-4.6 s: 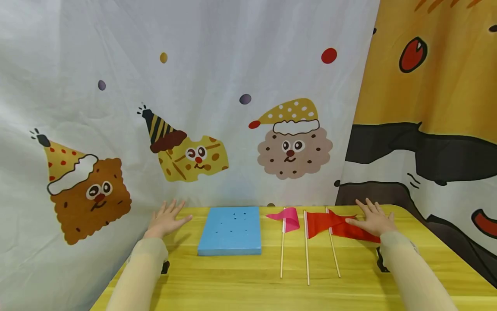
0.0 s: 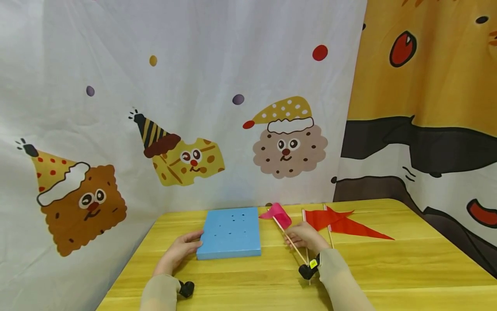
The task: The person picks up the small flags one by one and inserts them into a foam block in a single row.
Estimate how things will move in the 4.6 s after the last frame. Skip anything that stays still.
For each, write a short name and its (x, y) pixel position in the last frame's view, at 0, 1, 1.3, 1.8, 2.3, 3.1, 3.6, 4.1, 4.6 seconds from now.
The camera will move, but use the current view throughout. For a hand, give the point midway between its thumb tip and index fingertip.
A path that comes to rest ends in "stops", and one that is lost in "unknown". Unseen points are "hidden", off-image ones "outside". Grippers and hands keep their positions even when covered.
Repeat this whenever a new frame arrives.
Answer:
pink pennant flag on a stick: (282, 225) (281, 204) (277, 195) (265, 175) (249, 170) (231, 180) (226, 184) stops
right hand: (286, 235) (284, 217) (280, 210) (262, 196) (243, 189) (223, 197) (221, 201) (220, 203) (244, 203)

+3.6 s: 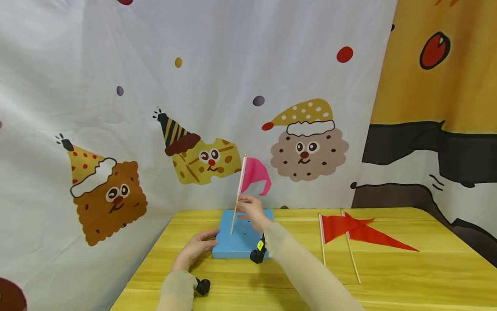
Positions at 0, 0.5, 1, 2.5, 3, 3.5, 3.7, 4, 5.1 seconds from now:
red pennant flag on a stick: (327, 235) (327, 235) (327, 235) (327, 235) (335, 237) (334, 233) (335, 234) (336, 234) (344, 220)
right hand: (237, 202) (236, 203) (261, 204) (325, 249) (325, 252) (327, 248) (326, 246) (325, 245) (327, 228)

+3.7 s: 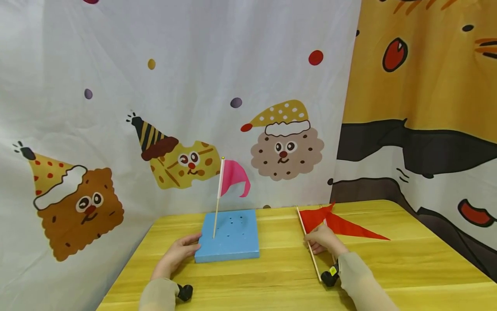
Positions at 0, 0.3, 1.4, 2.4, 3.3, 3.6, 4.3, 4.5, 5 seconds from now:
red pennant flag on a stick: (307, 228) (307, 228) (308, 215) (297, 188) (260, 181) (250, 178) (236, 181) stops
right hand: (306, 242) (305, 241) (306, 224) (294, 201) (254, 198) (242, 194) (230, 196) stops

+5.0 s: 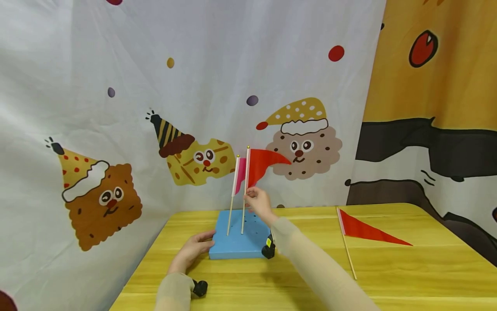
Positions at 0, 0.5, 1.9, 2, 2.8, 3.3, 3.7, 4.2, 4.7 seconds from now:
red pennant flag on a stick: (348, 229) (348, 229) (348, 229) (348, 229) (348, 229) (349, 217) (353, 216) stops
right hand: (245, 195) (243, 200) (329, 215) (335, 220) (348, 239) (349, 242) (352, 245) (349, 239) (345, 234)

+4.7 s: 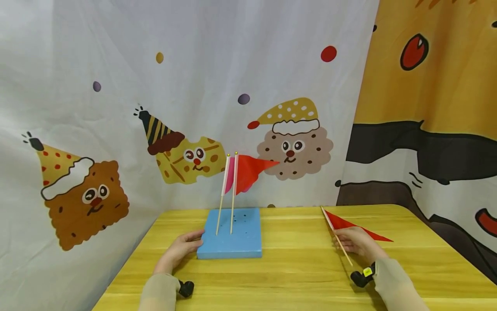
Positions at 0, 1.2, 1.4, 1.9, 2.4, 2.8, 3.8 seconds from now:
red pennant flag on a stick: (335, 225) (319, 206) (315, 199) (293, 192) (270, 185) (259, 182) (247, 180)
right hand: (334, 234) (327, 206) (322, 201) (299, 198) (273, 195) (259, 194) (246, 194)

